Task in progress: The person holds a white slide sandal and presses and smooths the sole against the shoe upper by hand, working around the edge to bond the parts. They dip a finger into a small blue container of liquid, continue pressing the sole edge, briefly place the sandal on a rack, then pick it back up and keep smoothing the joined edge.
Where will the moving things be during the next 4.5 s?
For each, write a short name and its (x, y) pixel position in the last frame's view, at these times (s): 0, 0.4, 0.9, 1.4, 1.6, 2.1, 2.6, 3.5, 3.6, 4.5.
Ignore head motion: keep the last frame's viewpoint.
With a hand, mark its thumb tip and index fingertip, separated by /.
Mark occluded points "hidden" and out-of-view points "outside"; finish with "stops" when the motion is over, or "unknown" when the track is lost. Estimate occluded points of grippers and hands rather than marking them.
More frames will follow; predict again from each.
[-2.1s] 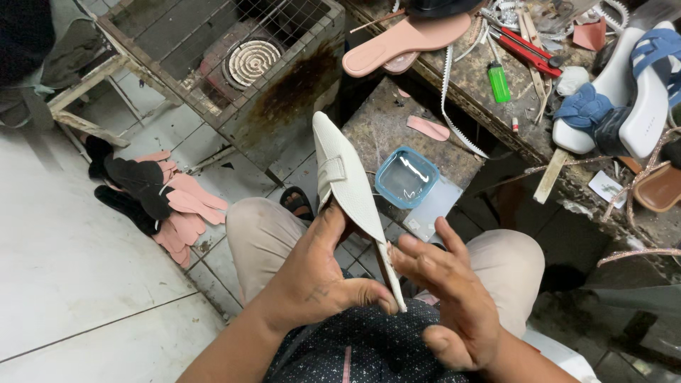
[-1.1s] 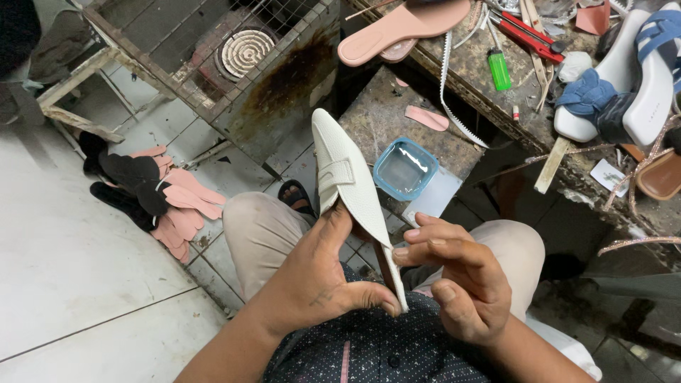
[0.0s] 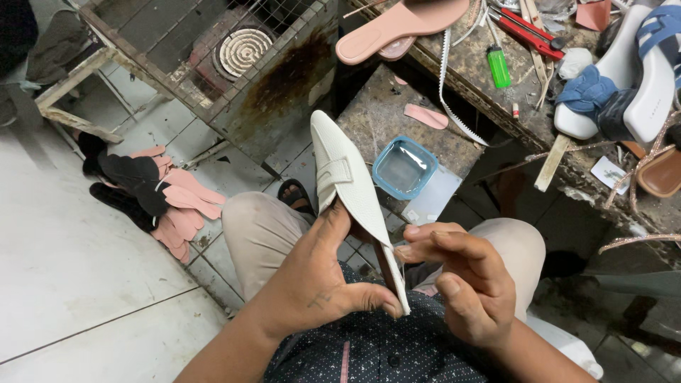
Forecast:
white slide sandal with pink underside: (355, 197) (354, 195) (351, 195) (349, 198) (356, 202) (357, 209) (360, 220) (367, 231) (368, 234) (373, 245)
left hand: (396, 313)/(365, 189) (397, 307)/(361, 189) (394, 303)/(359, 184) (384, 287)/(365, 188) (389, 295)/(371, 191) (386, 286)/(379, 202) (379, 269)/(380, 214) (380, 273)/(379, 229) (381, 270)/(380, 230) (369, 258)/(382, 241)
right hand: (446, 279)/(438, 236) (434, 275)/(430, 234) (440, 279)/(431, 243) (444, 302)/(438, 262) (443, 286)/(436, 247) (437, 291)/(431, 257) (443, 301)/(441, 267) (432, 289)/(430, 253) (432, 290)/(428, 254) (429, 294)/(421, 264)

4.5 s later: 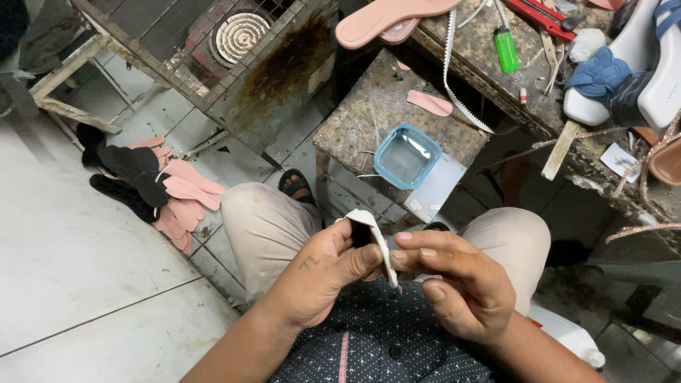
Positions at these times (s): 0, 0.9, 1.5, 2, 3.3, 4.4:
white slide sandal with pink underside: (375, 236) (377, 207) (326, 216) (360, 222) (369, 224) (324, 230)
left hand: (371, 249)/(384, 232) (375, 255)/(372, 236) (326, 234)/(320, 231) (368, 268)/(356, 256) (369, 275)/(358, 266) (310, 222)/(322, 229)
right hand: (432, 285)/(425, 255) (401, 230)/(468, 165) (394, 194)/(404, 152) (419, 211)/(422, 172) (434, 262)/(446, 232) (418, 198)/(426, 154)

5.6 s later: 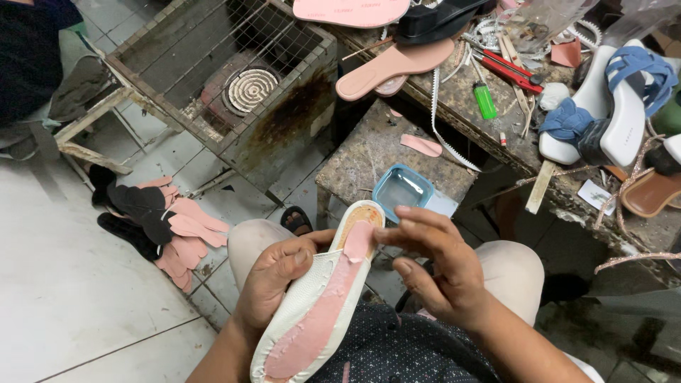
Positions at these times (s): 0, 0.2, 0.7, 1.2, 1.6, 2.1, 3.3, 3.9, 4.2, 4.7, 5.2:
white slide sandal with pink underside: (322, 295) (323, 294) (310, 283) (315, 280) (348, 274) (351, 278) (345, 285) (342, 288) (332, 287) (312, 285) (340, 293)
left hand: (304, 252)/(326, 272) (308, 249)/(324, 268) (293, 240)/(306, 249) (288, 253)/(299, 269) (327, 266)/(332, 276) (347, 281)/(342, 287) (343, 275)/(343, 276) (342, 270)/(343, 274) (337, 259)/(338, 264) (315, 243)/(318, 254) (350, 267)/(341, 275)
right hand: (399, 265)/(398, 229) (397, 268)/(395, 233) (400, 224)/(405, 189) (405, 227)/(410, 198) (414, 264)/(416, 193) (416, 273)/(423, 205) (417, 255)/(428, 196) (398, 261)/(406, 214) (397, 254)/(408, 207) (400, 224)/(405, 191) (425, 259)/(428, 215)

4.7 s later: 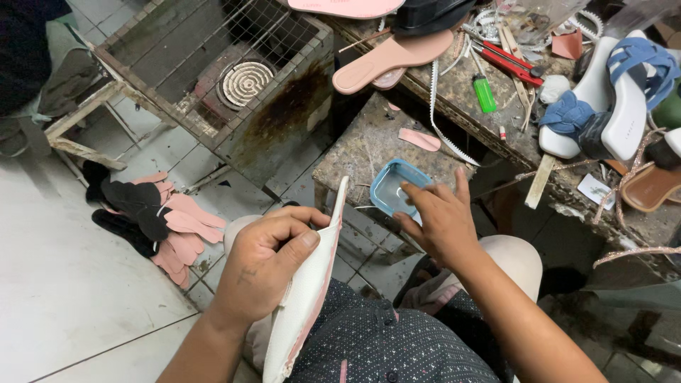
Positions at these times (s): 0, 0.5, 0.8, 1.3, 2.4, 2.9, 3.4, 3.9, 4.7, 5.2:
white slide sandal with pink underside: (310, 282) (338, 290) (334, 295) (330, 294) (334, 282) (343, 283) (349, 281) (289, 258) (361, 261) (370, 266)
left hand: (312, 239)/(315, 251) (348, 264)/(339, 272) (348, 265)/(339, 274) (346, 259)/(340, 265) (332, 237)/(337, 251) (338, 237)/(345, 253) (346, 243)/(352, 252) (257, 203)/(291, 201) (341, 214)/(353, 212) (373, 234)/(369, 240)
right hand: (398, 219)/(403, 186) (424, 255)/(427, 211) (413, 259)/(416, 213) (391, 267)/(394, 230) (404, 268)/(405, 220) (386, 293)/(399, 236) (386, 281)/(397, 236) (391, 224)/(402, 184) (418, 271)/(419, 201) (426, 282)/(438, 211)

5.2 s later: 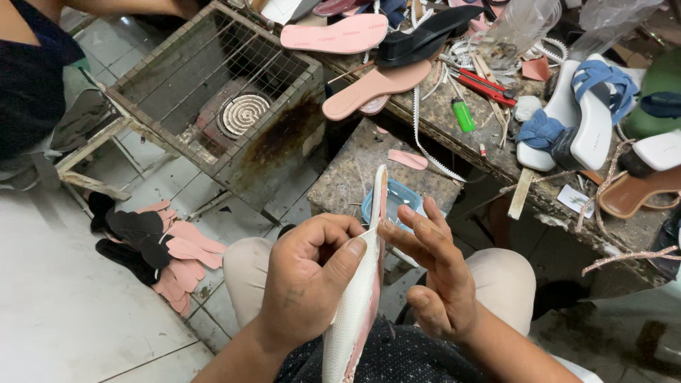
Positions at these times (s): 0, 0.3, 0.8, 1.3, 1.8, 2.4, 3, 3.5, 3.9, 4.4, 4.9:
white slide sandal with pink underside: (359, 279) (357, 280) (356, 283) (356, 283) (354, 279) (355, 275) (354, 276) (352, 263) (346, 253) (351, 256) (351, 272)
left hand: (360, 247)/(357, 254) (359, 245)/(356, 250) (360, 245)/(353, 254) (363, 244)/(355, 254) (357, 242)/(348, 251) (353, 238)/(347, 249) (353, 238)/(348, 248) (344, 232)/(338, 241) (332, 224)/(328, 232) (337, 225)/(334, 233) (342, 230)/(344, 236)
right hand: (412, 292)/(420, 224) (397, 290)/(409, 227) (422, 280)/(430, 233) (409, 269)/(414, 226) (407, 286)/(407, 241) (407, 285)/(415, 235) (391, 280)/(399, 241) (394, 296)/(392, 254) (396, 337)/(394, 292) (392, 315)/(394, 260) (391, 310)/(391, 264)

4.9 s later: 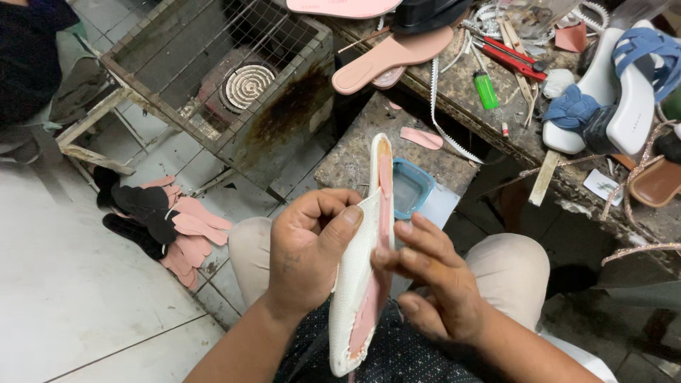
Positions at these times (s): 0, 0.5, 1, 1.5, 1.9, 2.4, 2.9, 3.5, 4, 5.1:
white slide sandal with pink underside: (362, 259) (369, 253) (347, 230) (358, 236) (339, 239) (347, 245) (353, 248) (353, 254) stops
left hand: (353, 214)/(354, 221) (372, 228)/(359, 236) (307, 185)/(320, 189) (322, 218)/(345, 214) (314, 222)/(328, 220) (324, 214)/(322, 232) (326, 206)/(314, 207) (335, 212)/(324, 210) (337, 212)/(326, 209) (334, 204)/(324, 205)
right hand: (402, 298)/(404, 251) (416, 250)/(422, 197) (387, 310)/(402, 228) (398, 279)/(417, 205) (390, 219)/(401, 177) (422, 239)/(425, 203) (427, 337)/(408, 252) (412, 331)/(408, 267) (409, 325)/(402, 260) (411, 323)/(399, 264)

